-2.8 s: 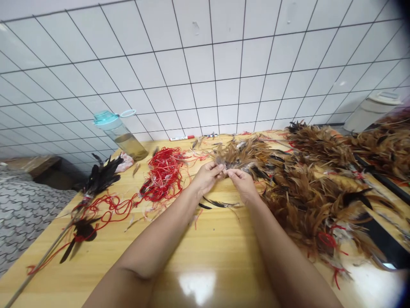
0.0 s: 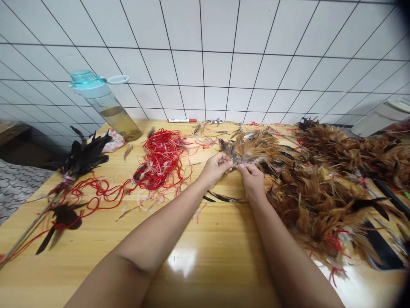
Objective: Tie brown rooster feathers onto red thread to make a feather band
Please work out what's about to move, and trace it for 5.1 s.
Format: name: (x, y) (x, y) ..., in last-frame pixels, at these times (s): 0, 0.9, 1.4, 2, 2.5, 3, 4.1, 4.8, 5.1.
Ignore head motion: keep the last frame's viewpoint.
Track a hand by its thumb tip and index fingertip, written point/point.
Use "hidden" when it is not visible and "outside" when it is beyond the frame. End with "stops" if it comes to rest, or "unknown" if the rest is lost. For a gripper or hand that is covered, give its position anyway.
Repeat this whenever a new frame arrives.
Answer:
left hand: (236, 163)/(230, 163) (227, 161)/(227, 160) (235, 163)/(233, 163) (240, 162)/(233, 162) (242, 165)/(238, 164) (240, 168)/(238, 165) (238, 169)/(235, 172) (239, 167)/(234, 167) (242, 168)/(237, 167)
right hand: (240, 164)/(237, 167) (244, 162)/(242, 167) (249, 159)/(246, 164) (245, 163)/(241, 166) (242, 165)/(241, 173) (239, 168)/(239, 175) (239, 169)/(235, 172) (234, 171)/(236, 176) (236, 169)/(235, 172)

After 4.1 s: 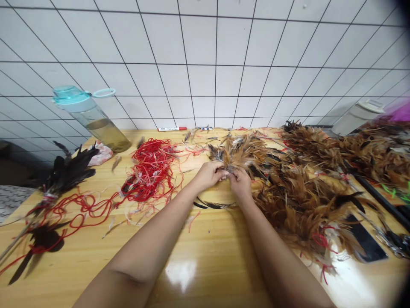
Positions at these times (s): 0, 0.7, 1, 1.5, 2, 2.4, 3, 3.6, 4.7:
left hand: (228, 173)/(225, 176) (228, 172)/(224, 172) (231, 172)/(227, 171) (229, 173)/(224, 175) (230, 174)/(228, 176) (226, 164)/(226, 163) (227, 167)/(227, 165) (227, 167)/(227, 166) (229, 170)/(229, 164)

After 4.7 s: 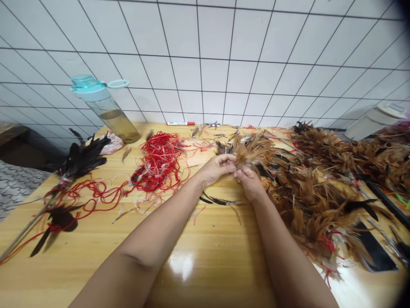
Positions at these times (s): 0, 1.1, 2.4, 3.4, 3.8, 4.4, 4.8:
left hand: (238, 168)/(237, 162) (215, 160)/(223, 160) (232, 164)/(233, 166) (230, 160)/(233, 159) (234, 171)/(231, 168) (233, 166)/(234, 169) (233, 164)/(232, 167)
right hand: (235, 170)/(235, 176) (244, 165)/(244, 169) (245, 163)/(241, 169) (237, 168)/(237, 172) (246, 164)/(243, 168) (245, 165)/(242, 168) (242, 167)/(244, 176)

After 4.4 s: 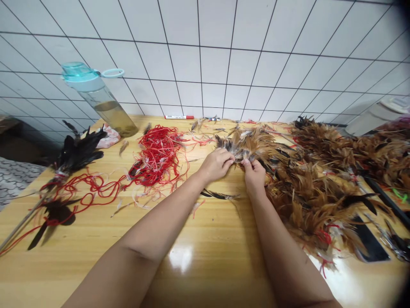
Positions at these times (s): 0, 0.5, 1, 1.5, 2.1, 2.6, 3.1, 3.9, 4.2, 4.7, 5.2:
left hand: (233, 160)/(234, 163) (233, 158)/(232, 161) (233, 159)/(231, 161) (222, 151)/(225, 150) (234, 158)/(234, 161) (218, 150)/(219, 150) (213, 155)/(218, 153) (211, 149)/(215, 150) (217, 160)/(221, 158) (220, 158)/(216, 159) (235, 157)/(230, 158)
right hand: (245, 160)/(241, 163) (241, 162)/(244, 170) (237, 164)/(240, 172) (245, 157)/(244, 162) (247, 157)/(244, 163) (249, 156)/(245, 162) (248, 157)/(244, 163) (243, 160)/(239, 164) stops

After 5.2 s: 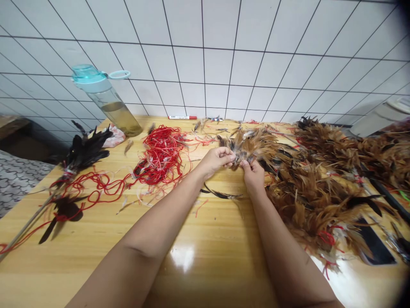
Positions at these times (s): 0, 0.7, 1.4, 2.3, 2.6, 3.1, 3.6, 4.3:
left hand: (238, 157)/(233, 158) (239, 160)/(236, 160) (242, 162)/(237, 163) (239, 161)/(233, 162) (240, 164)/(235, 164) (231, 151)/(229, 150) (220, 160)/(221, 160) (231, 159)/(234, 163)
right hand: (244, 161)/(240, 164) (238, 164)/(239, 169) (237, 164)/(236, 169) (234, 164)/(233, 169) (232, 167)/(234, 171) (238, 163)/(237, 169) unknown

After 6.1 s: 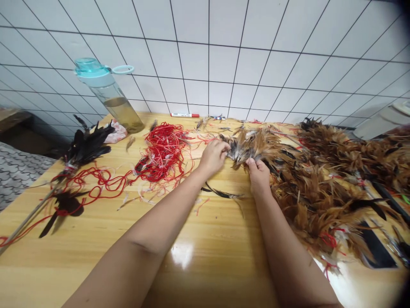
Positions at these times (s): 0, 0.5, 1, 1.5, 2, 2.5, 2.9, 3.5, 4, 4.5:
left hand: (224, 152)/(230, 149) (227, 153)/(230, 154) (226, 154)/(231, 155) (234, 156)/(238, 155) (235, 158)/(236, 161) (228, 149)/(232, 145) (224, 156)/(227, 155) (230, 157)/(232, 160) (232, 158)/(233, 161) (233, 156)/(235, 157)

